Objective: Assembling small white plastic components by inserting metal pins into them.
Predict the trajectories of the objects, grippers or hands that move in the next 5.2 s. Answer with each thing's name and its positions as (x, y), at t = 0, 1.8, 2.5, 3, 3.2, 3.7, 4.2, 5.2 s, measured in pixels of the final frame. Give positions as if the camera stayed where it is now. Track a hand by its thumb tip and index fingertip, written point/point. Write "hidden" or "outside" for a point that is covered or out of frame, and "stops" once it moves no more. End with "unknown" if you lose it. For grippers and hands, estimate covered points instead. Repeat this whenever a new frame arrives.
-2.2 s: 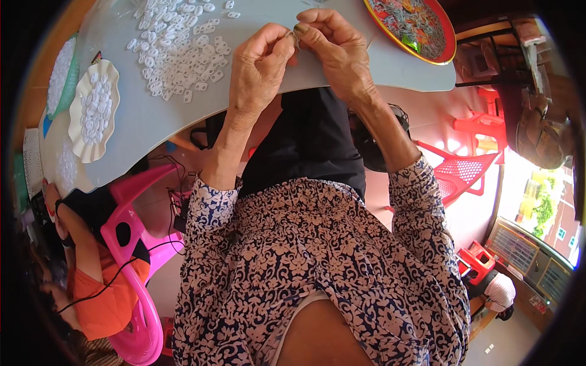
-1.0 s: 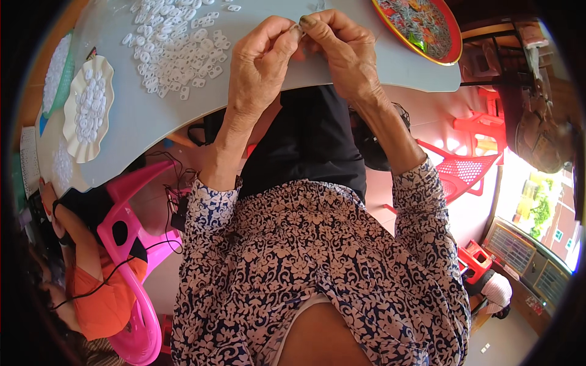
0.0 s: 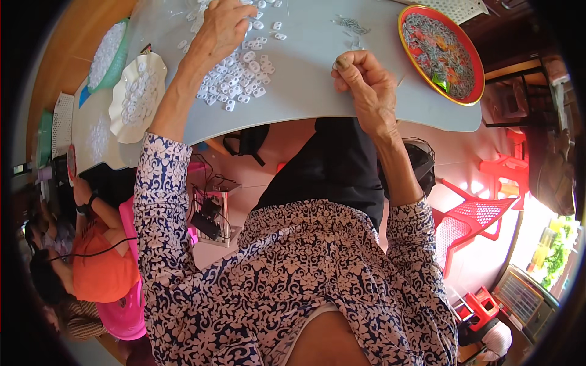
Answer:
white plastic base piece: (335, 67) (341, 57) (343, 55) (336, 58) (336, 59) (336, 59) (333, 58) (330, 64)
white oval plastic cap: hidden (332, 55) (326, 48) (328, 39) (330, 40) (332, 42) (337, 49) (333, 57)
left hand: (242, 20)/(252, 12) (330, 39)/(333, 38) (320, 46)/(327, 48) (319, 34)/(327, 37) (322, 34)/(328, 38) (324, 37)/(328, 41) (331, 43)/(331, 48) (326, 50)/(322, 65)
right hand: (341, 62)/(338, 65) (350, 56)/(344, 54) (351, 54)/(342, 51) (338, 58)/(338, 51) (338, 59)/(342, 50) (338, 60)/(343, 50) (341, 58)/(344, 49) (323, 71)/(331, 54)

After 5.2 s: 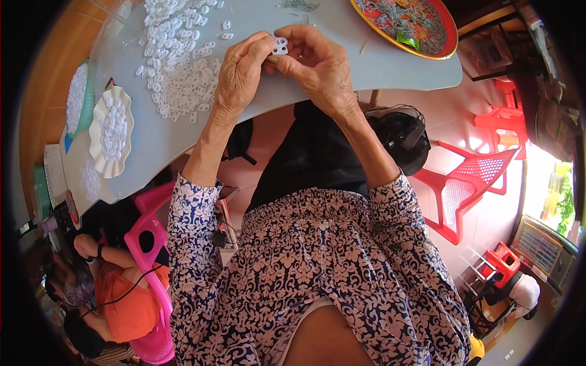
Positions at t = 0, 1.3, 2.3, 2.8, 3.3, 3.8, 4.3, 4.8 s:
left hand: (271, 37)/(273, 54) (274, 44)/(271, 62) (272, 40)/(273, 52) (273, 37)/(275, 55) (274, 39)/(276, 57) (276, 41)/(277, 60) (272, 34)/(283, 45) (272, 33)/(282, 43)
right hand: (274, 60)/(278, 40) (275, 64)/(286, 51) (278, 56)/(277, 41) (277, 63)/(278, 38) (278, 62)/(278, 39) (279, 61)/(284, 39) (285, 49)/(288, 52) (287, 48)/(288, 55)

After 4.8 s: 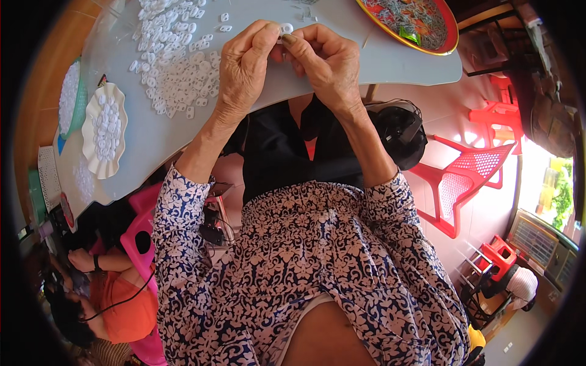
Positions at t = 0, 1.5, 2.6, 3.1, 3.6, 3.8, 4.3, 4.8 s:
white plastic base piece: (285, 35) (290, 38) (289, 42) (290, 44) (293, 45) (293, 46) (298, 49) (298, 43)
white oval plastic cap: (287, 28) (290, 30) (290, 34) (292, 37) (294, 38) (293, 41) (298, 45) (297, 38)
right hand: (287, 40)/(287, 48) (292, 44)/(292, 26) (279, 52)/(288, 29) (281, 53)/(289, 36) (283, 52)/(291, 38) (284, 54)/(293, 41) (290, 52)/(293, 43) (305, 37)/(295, 35)

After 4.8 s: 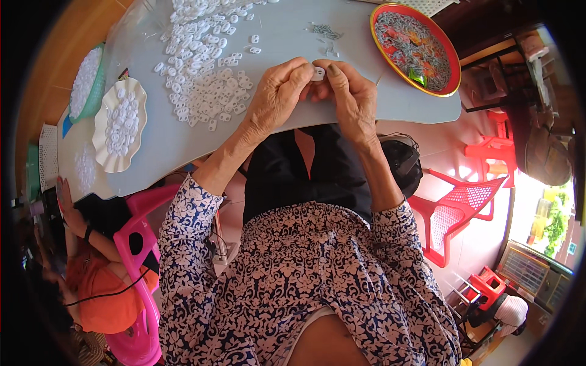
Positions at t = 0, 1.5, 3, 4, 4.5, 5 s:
white plastic base piece: hidden hidden hidden (297, 70) (297, 77) (303, 80)
left hand: (311, 67)/(307, 82) (333, 101)/(331, 107) (257, 57)/(275, 70) (293, 71)/(301, 72) (290, 73)/(300, 75) (296, 77)/(306, 79)
right hand: (325, 71)/(316, 68) (240, 41)/(233, 42) (281, 53)/(280, 48) (303, 68)/(302, 70) (333, 26)/(333, 26) (326, 40)/(329, 38)

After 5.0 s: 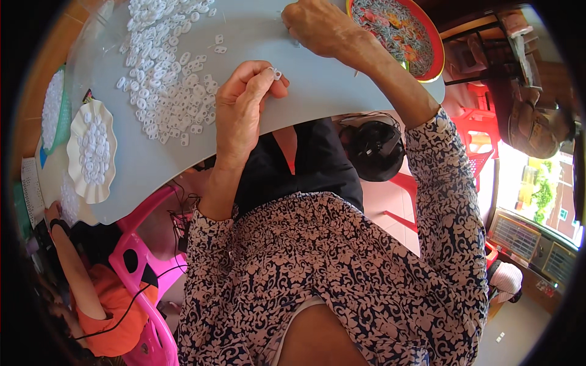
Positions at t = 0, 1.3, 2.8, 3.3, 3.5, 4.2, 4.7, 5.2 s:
left hand: (268, 71)/(278, 72) (276, 75)/(281, 77) (278, 77)/(284, 79) (279, 78)/(284, 83) (281, 78)/(285, 83) (282, 80)/(283, 86) (282, 81)/(284, 87) (283, 78)/(285, 81)
right hand: (297, 24)/(300, 21) (287, 67)/(283, 53) (282, 63)/(284, 72) (282, 65)/(285, 74) (283, 66)/(286, 76) (277, 70)/(285, 74) (286, 67)/(288, 79) (280, 66)/(282, 74)

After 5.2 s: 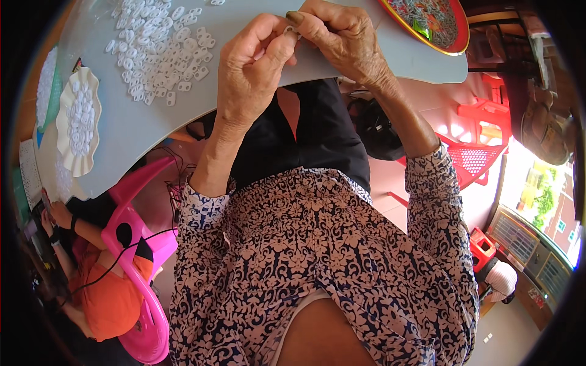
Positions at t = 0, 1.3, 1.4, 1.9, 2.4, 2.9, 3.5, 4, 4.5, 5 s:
white plastic base piece: (292, 32) (294, 25) (296, 23) (306, 25) (305, 24) (310, 22) (307, 19) (303, 22) (302, 17) (303, 24)
white oval plastic cap: hidden hidden hidden hidden hidden outside (297, 4) (304, 11) (303, 8) (306, 15)
left hand: (295, 33)/(296, 37) (291, 29)/(296, 32) (288, 30)/(294, 29) (166, 6)/outside (175, 8)/(176, 4) outside outside/(293, 17) (298, 3)/(284, 17) (296, 1)/(290, 14) (302, 8)/(291, 23)
right hand: (292, 18)/(293, 30) (299, 28)/(299, 27) (300, 28)/(300, 24) (307, 27)/(311, 25) (303, 31)/(310, 29) (309, 25)/(310, 23) (310, 21)/(312, 2) (309, 22)/(308, 1) (303, 25)/(301, 1) (297, 30)/(302, 10)

